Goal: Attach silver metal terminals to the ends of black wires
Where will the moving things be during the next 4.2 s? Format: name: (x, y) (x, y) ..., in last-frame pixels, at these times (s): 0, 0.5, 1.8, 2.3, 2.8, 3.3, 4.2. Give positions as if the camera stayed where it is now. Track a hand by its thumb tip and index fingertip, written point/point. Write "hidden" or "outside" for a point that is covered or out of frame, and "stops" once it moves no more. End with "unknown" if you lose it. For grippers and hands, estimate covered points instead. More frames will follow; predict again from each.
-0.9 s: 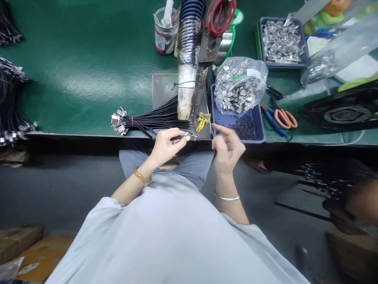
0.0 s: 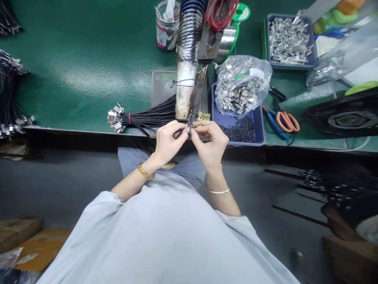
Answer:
black wire: (178, 133) (178, 132) (167, 144) hidden hidden hidden hidden
black wire: hidden hidden hidden (179, 129) (185, 136) (174, 137) (174, 138)
silver metal terminal: (190, 129) (190, 127) (177, 144) hidden hidden hidden hidden
silver metal terminal: hidden hidden hidden hidden (235, 115) (187, 134) (190, 135)
left hand: (185, 129)/(188, 134) (186, 127)/(189, 132) (176, 144)/(178, 144) (182, 128)/(181, 132) (182, 140)/(182, 146) (192, 137)/(183, 141) (190, 143)/(186, 144)
right hand: (192, 129)/(192, 134) (191, 127)/(192, 132) (234, 134)/(234, 133) (230, 112)/(227, 113) (229, 115)/(232, 120) (188, 136)/(187, 137) (196, 133)/(193, 136)

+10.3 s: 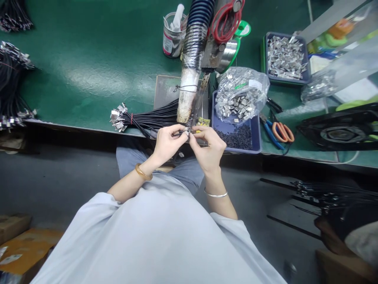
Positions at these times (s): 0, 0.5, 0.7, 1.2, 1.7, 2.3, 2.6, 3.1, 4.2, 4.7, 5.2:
black wire: (178, 134) (177, 135) (175, 136) (177, 140) (177, 142) (176, 138) (177, 137) (178, 137) (180, 142) (177, 142) (177, 138)
silver metal terminal: (190, 132) (190, 134) (188, 134) (188, 140) (188, 141) (192, 145) (194, 138) (194, 138) (191, 140) (194, 143) (195, 138)
left hand: (187, 134)/(188, 135) (187, 136)/(189, 137) (187, 137)/(185, 140) (183, 143)/(183, 146) (184, 144)/(185, 147) (194, 146)/(185, 146) (193, 143)/(186, 142) (190, 141)/(186, 142) (187, 143)/(184, 147) (190, 142)/(189, 145) (189, 139)/(191, 142)
right hand: (191, 133)/(190, 140) (193, 137)/(190, 142) (191, 136)/(192, 140) (189, 139)/(192, 146) (189, 140)/(192, 147) (215, 131)/(221, 133) (221, 128)/(223, 130) (227, 127)/(227, 127) (192, 137)/(193, 149) (196, 135)/(195, 147) (214, 136)/(213, 129)

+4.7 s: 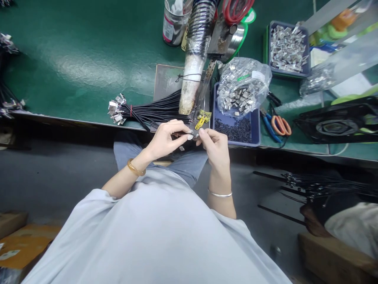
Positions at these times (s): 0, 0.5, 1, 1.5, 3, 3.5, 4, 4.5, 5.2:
black wire: (178, 135) (178, 131) (179, 127) (180, 126) (175, 143) hidden hidden hidden hidden
black wire: hidden hidden hidden hidden hidden (179, 122) (183, 130) (176, 131) (176, 133)
silver metal terminal: (196, 136) (196, 131) (194, 126) (194, 123) (189, 142) hidden hidden hidden hidden
silver metal terminal: hidden hidden hidden hidden hidden hidden (222, 126) (190, 129) (189, 131)
left hand: (192, 135)/(190, 139) (191, 132)/(192, 135) (189, 127)/(189, 130) (190, 123)/(190, 128) (183, 142)/(185, 145) (178, 122)/(179, 126) (184, 128)/(187, 131) (186, 130)/(186, 136) (184, 135)/(183, 141)
right hand: (198, 128)/(196, 141) (217, 129)/(216, 121) (196, 129)/(196, 134) (195, 126)/(197, 129) (252, 135)/(255, 129) (232, 114)/(232, 115) (220, 124)/(226, 130) (190, 131)/(188, 132) (190, 134)/(186, 136)

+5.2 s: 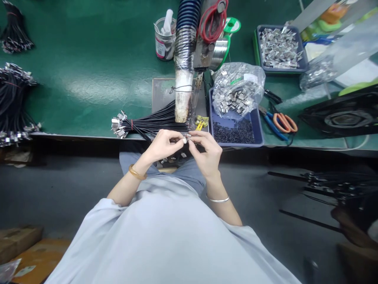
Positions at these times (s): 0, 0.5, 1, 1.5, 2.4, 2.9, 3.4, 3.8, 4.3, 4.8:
silver metal terminal: (188, 137) (198, 131) (190, 133) stops
left hand: (184, 141)/(184, 148) (184, 138)/(186, 143) (185, 135)/(186, 137) (186, 131)/(189, 134) stops
right hand: (190, 140)/(186, 142) (206, 132)/(201, 134) (194, 137)/(191, 138) (194, 136)/(192, 140) (192, 136)/(191, 139) (193, 134)/(193, 137) stops

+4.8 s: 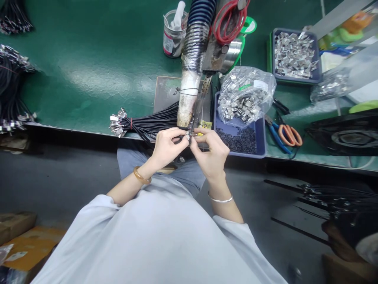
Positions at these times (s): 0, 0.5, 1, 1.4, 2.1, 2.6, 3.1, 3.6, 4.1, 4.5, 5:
black wire: (178, 139) (178, 138) (177, 139) (173, 146) (177, 143) (179, 146) (177, 148) (177, 142) (179, 139) stops
silver metal terminal: (191, 135) (192, 134) (193, 138) (189, 152) (193, 144) (192, 140) (193, 145) (194, 140) (193, 138) (193, 135) (193, 134)
left hand: (187, 137)/(191, 138) (187, 137)/(191, 136) (187, 140)/(191, 140) (186, 152)/(184, 155) (183, 142)/(181, 148) (184, 144)/(180, 151) (186, 146)/(184, 152) (186, 141)/(188, 145) (187, 137)/(189, 139) stops
right hand: (192, 138)/(192, 145) (193, 138)/(194, 146) (206, 141)/(204, 143) (220, 126)/(219, 128) (200, 143)/(202, 142) (193, 140)/(190, 147) (195, 137)/(193, 149) (224, 143)/(227, 134) (195, 138)/(196, 142) stops

